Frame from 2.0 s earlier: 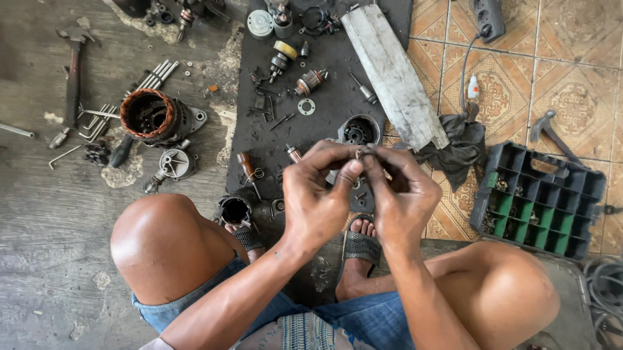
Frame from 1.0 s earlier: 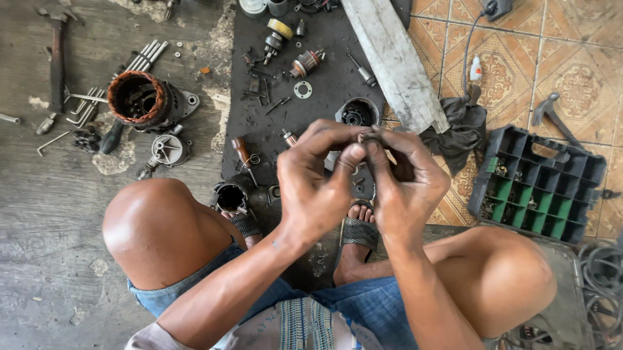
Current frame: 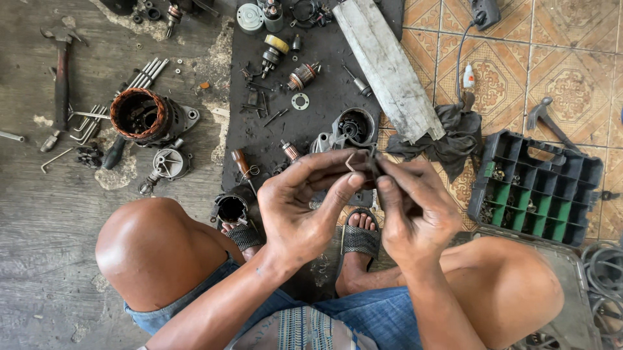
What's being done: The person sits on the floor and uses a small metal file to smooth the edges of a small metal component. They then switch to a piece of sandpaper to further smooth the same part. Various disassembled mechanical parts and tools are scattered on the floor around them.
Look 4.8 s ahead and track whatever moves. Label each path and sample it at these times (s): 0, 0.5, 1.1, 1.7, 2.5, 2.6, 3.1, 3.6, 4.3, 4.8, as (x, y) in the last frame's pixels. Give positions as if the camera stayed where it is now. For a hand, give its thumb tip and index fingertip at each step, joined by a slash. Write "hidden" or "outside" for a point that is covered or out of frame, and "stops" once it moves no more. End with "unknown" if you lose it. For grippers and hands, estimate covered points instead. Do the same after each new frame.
small copper contact piece: (351, 162) (346, 156) (368, 169) (367, 174) (362, 174) (362, 173) (358, 169) (360, 172) (359, 175) (356, 166)
yellow-backed sandpaper strip: (370, 163) (359, 162) (387, 178) (441, 213) (388, 201) (390, 199) (391, 193) (369, 159) (374, 154) (362, 139)
left hand: (360, 182)/(353, 157) (356, 172)/(344, 148) (372, 186)/(371, 163) (371, 185)/(371, 167) (363, 184)/(368, 168) (364, 185)/(367, 167) (360, 180)/(364, 165) (361, 178)/(362, 165) (360, 179)/(366, 171) (359, 171)/(363, 166)
right hand: (385, 177)/(383, 160) (366, 190)/(375, 166) (392, 173)/(400, 163) (451, 200)/(457, 195) (396, 190)/(393, 196) (391, 196)/(393, 188) (419, 184)/(451, 135) (378, 180)/(393, 173) (370, 169)/(366, 173) (363, 159)/(361, 159)

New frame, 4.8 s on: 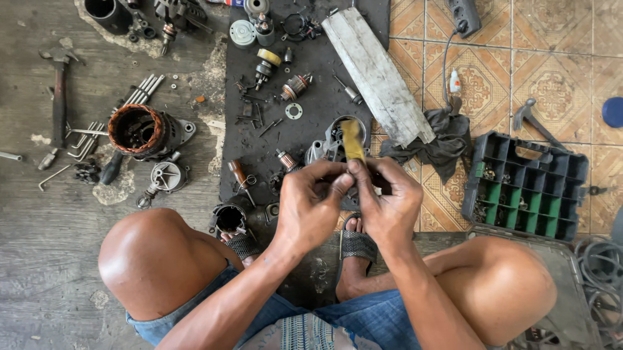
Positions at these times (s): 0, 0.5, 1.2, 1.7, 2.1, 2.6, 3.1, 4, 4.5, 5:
small copper contact piece: (349, 170) (344, 161) (345, 161) (344, 159) (348, 157) (343, 156) (347, 155) (348, 163) stops
yellow-backed sandpaper strip: (353, 145) (345, 145) (346, 124) (343, 137) (346, 120) (344, 141) (361, 136) (351, 142) stops
left hand: (352, 175)/(355, 170) (347, 167)/(354, 161) (350, 168)/(354, 161) (344, 163)/(351, 159) (352, 165)/(358, 159) (342, 159)/(352, 156) (344, 159)/(354, 153) (351, 167)/(350, 159) (353, 172)/(352, 165) (353, 172)/(352, 165)
right hand: (355, 163)/(352, 164) (349, 159)/(349, 158) (347, 148)/(348, 150) (350, 152)/(350, 153) (348, 144)/(358, 150) (351, 152)/(354, 155) (360, 159)/(365, 162) (364, 161)/(363, 155) (359, 162)/(363, 158) (357, 163)/(360, 162)

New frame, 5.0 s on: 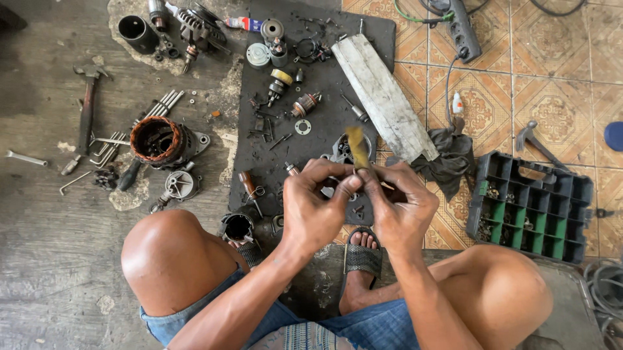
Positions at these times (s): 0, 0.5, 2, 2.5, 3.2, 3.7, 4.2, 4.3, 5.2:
yellow-backed sandpaper strip: (358, 151) (361, 149) (354, 155) (358, 144) (361, 141) (362, 146) (356, 142) (356, 146) (398, 155)
right hand: (362, 170)/(365, 170) (368, 174)/(368, 174) (363, 170)/(365, 167) (367, 166)/(370, 167) (366, 163)/(367, 166) (368, 167)/(372, 170) (367, 164)/(368, 167) (367, 168)/(369, 171) (401, 182)/(422, 160)

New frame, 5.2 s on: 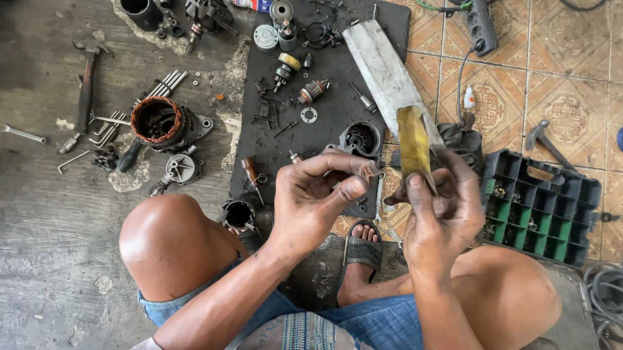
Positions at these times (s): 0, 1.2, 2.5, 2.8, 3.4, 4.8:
small copper contact piece: (368, 171) (386, 208) (361, 186) (360, 186) (364, 191) (370, 189)
yellow-backed sandpaper strip: (414, 147) (424, 157) (428, 159) (427, 158) (427, 161) (421, 160)
left hand: (368, 179)/(371, 167) (391, 225)/(393, 205) (355, 196)/(367, 180) (357, 197)/(370, 175) (361, 203)/(372, 179) (372, 214)/(373, 187)
right hand: (415, 175)/(439, 154) (427, 189)/(458, 164) (432, 190)/(454, 177) (431, 191)/(451, 178) (433, 192)/(452, 181) (429, 192)/(445, 179)

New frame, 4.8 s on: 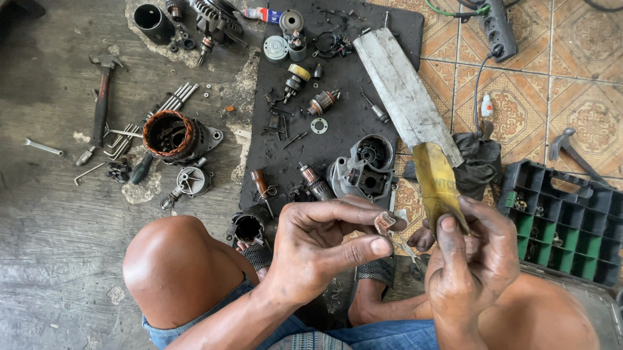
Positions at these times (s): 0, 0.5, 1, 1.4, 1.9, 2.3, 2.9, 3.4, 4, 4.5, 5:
small copper contact piece: (384, 223) (392, 218) (394, 214) (392, 210) (395, 214) (400, 215) (394, 205) (377, 197) (367, 179) (365, 167) (361, 163)
yellow-backed sandpaper strip: (438, 186) (407, 196) (396, 181) (403, 180) (422, 194) (396, 187) (395, 184) (380, 175) (367, 164) (358, 146) (353, 145)
left hand: (386, 251)/(386, 220) (397, 237)/(393, 211) (396, 231)/(394, 208) (392, 231)/(387, 204) (394, 229)/(394, 210) (401, 228)/(400, 213) (399, 219)/(400, 196) (385, 206)/(391, 195) (375, 185)/(385, 182) (370, 172)/(377, 171) (370, 167)/(376, 167)
right hand: (448, 220)/(465, 207) (431, 222)/(433, 223) (417, 219)/(404, 210) (415, 222)/(402, 209) (423, 221)/(436, 208) (405, 207)/(415, 210) (405, 201)/(408, 198) (387, 198)/(392, 191) (370, 183)/(376, 181) (366, 168)/(368, 164) (361, 164)/(365, 158)

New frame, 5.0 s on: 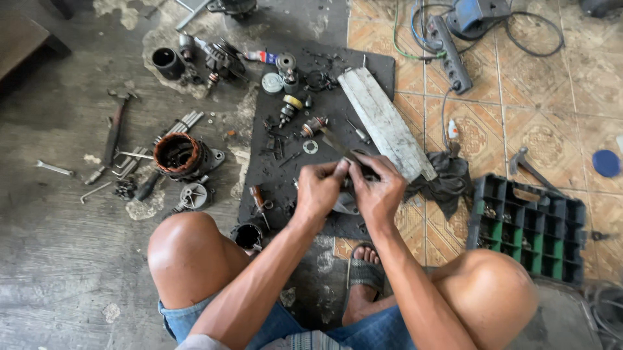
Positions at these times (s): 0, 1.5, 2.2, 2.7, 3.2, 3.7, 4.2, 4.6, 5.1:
left hand: (353, 162)/(358, 164) (345, 159)/(352, 165) (339, 156)/(344, 154) (340, 160)/(347, 161) (342, 159)/(350, 163) (340, 155)/(346, 158) (341, 160)/(348, 163) (345, 165)/(353, 171) (345, 165)/(352, 167)

